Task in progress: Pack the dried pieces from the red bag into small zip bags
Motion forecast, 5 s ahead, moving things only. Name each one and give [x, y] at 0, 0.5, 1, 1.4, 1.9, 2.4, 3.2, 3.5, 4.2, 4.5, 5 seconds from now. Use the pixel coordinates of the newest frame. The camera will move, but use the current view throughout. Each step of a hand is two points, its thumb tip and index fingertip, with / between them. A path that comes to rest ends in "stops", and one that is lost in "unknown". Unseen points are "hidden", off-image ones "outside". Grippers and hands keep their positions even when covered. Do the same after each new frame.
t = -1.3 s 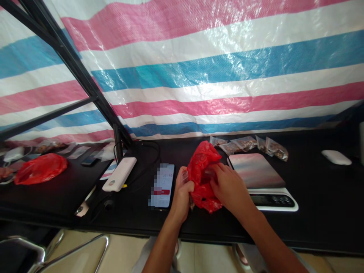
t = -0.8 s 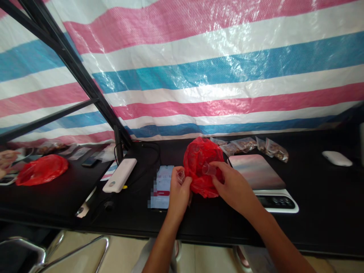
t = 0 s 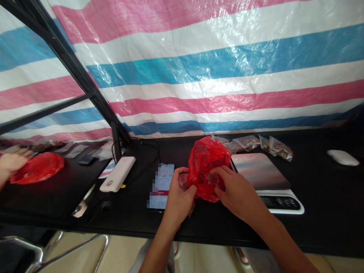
red plastic bag: [208, 164] [203, 169] [214, 166] [210, 166] [206, 166] [204, 167] [204, 163] [201, 157] stops
small zip bag of dried pieces: [185, 185] [189, 188] [188, 187] [187, 187] [189, 199] [189, 198] [186, 192] [188, 181] [198, 184] [195, 183] [191, 182]
small clear measuring cup: [212, 178] [211, 182] [210, 183] [208, 180] [208, 182] [208, 181] [207, 174] [203, 170] [202, 178] [213, 162] [204, 164]
left hand: [197, 185]/[189, 170] [204, 192]/[195, 172] [201, 192]/[195, 171] [200, 192]/[194, 172] [197, 188]/[190, 169] [194, 187]/[189, 171] [197, 181]/[191, 171] [202, 176]/[189, 163] [209, 185]/[197, 162] [209, 185]/[192, 161] [199, 179]/[180, 163]
right hand: [220, 185]/[209, 176] [219, 188]/[211, 183] [216, 191]/[210, 182] [215, 188]/[208, 180] [213, 189]/[206, 181] [214, 189]/[206, 181] [215, 182]/[208, 174] [211, 177]/[205, 166] [220, 182]/[195, 171] [224, 170]/[210, 156] [201, 190]/[195, 177]

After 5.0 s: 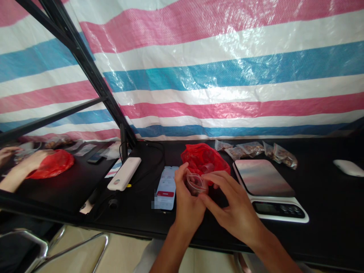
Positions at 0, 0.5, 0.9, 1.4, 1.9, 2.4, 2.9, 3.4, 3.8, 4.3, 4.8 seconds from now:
small zip bag of dried pieces: [196, 184] [259, 176] [259, 178] [259, 178] [259, 178] [259, 177] [244, 182] [207, 182] [209, 184] [214, 187] [220, 190]
left hand: [204, 181]/[187, 165] [212, 188]/[200, 170] [209, 189]/[203, 173] [215, 193]/[220, 181] [213, 193]/[219, 182] [214, 193]/[220, 183] [216, 189]/[214, 178] [199, 180]/[206, 169] [197, 176]/[205, 179] [204, 179]/[212, 181] [213, 185]/[223, 184]
right hand: [206, 192]/[201, 179] [270, 160]/[274, 153] [276, 164]/[274, 157] [293, 162]/[280, 163] [287, 164]/[274, 165] [271, 165]/[268, 166] [254, 165]/[253, 162] [217, 177]/[215, 164] [217, 173]/[224, 164] [218, 175]/[225, 165] [224, 176]/[238, 165]

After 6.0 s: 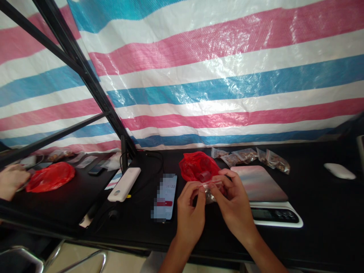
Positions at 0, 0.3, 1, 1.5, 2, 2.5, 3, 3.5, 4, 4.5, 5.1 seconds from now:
small zip bag of dried pieces: [210, 192] [209, 190] [221, 205] [278, 153] [264, 150] [272, 151] stops
left hand: [203, 186]/[208, 190] [202, 186]/[202, 187] [210, 197]/[214, 206] [196, 190]/[204, 192] [199, 191]/[206, 195] [207, 200]/[214, 200] [213, 229]/[225, 211] [206, 193]/[225, 186] [228, 220]/[245, 209] [230, 232]/[228, 209] [197, 195]/[205, 177]
right hand: [210, 182]/[218, 174] [206, 185]/[213, 172] [214, 191]/[222, 184] [279, 149]/[275, 145] [260, 153]/[255, 151] [218, 217]/[207, 222] [199, 245]/[186, 221] [208, 212]/[194, 190] [218, 223]/[199, 203] [217, 232]/[196, 216] [221, 196]/[207, 181]

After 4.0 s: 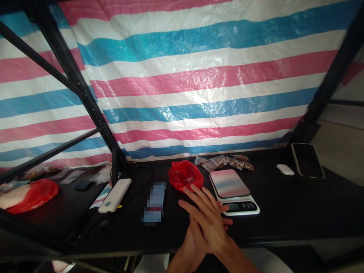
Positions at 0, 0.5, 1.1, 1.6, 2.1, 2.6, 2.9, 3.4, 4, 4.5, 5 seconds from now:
red plastic bag: [185, 175] [185, 175] [187, 174] [189, 185] [193, 187] [186, 189] [181, 186] [183, 183] stops
left hand: [204, 212]/[217, 203] [207, 223]/[207, 206] [182, 197]/[188, 181] [183, 196]/[189, 189] [184, 187]/[184, 184] [183, 189]/[189, 183] [185, 208]/[194, 199] [165, 213]/[158, 204] [136, 199]/[138, 199] [138, 197]/[140, 199] [136, 192]/[136, 194]
right hand: [197, 214]/[182, 199] [194, 219]/[179, 208] [201, 195]/[190, 184] [215, 185]/[209, 191] [213, 190]/[206, 190] [202, 191]/[193, 182] [196, 185]/[189, 179] [193, 181]/[186, 178] stops

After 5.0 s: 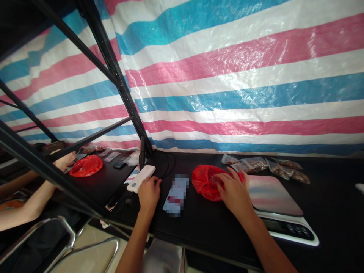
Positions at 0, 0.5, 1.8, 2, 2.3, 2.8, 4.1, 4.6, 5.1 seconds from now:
red plastic bag: [209, 181] [209, 182] [212, 178] [213, 178] [213, 181] [213, 188] stops
small clear measuring cup: [214, 180] [215, 180] [301, 185] [295, 190] stops
left hand: [159, 180]/[159, 181] [177, 202]/[166, 188] [214, 200]/[221, 196] [217, 199]/[223, 189] [213, 195]/[218, 187] [203, 183]/[208, 181] [214, 196]/[219, 192] [217, 196]/[222, 196] [216, 195]/[224, 196]
right hand: [219, 180]/[214, 177] [220, 181]/[214, 179] [299, 185]/[306, 182] [297, 194]/[303, 188] [296, 178]/[292, 171] [217, 188]/[210, 189] [243, 162]/[248, 168] [241, 160]/[245, 160] [247, 146]/[250, 149]

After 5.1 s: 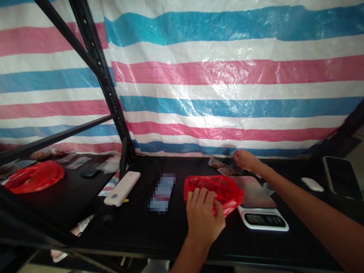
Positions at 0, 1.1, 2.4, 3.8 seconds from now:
empty clear zip bag: [234, 154] [213, 178] [210, 181] [211, 182]
left hand: [211, 198]/[218, 198] [209, 189]/[215, 187] [206, 181]/[209, 190] [211, 191]/[203, 175]
right hand: [232, 150]/[234, 153] [215, 183]/[213, 171] [220, 180]/[220, 175] [219, 181]/[214, 174]

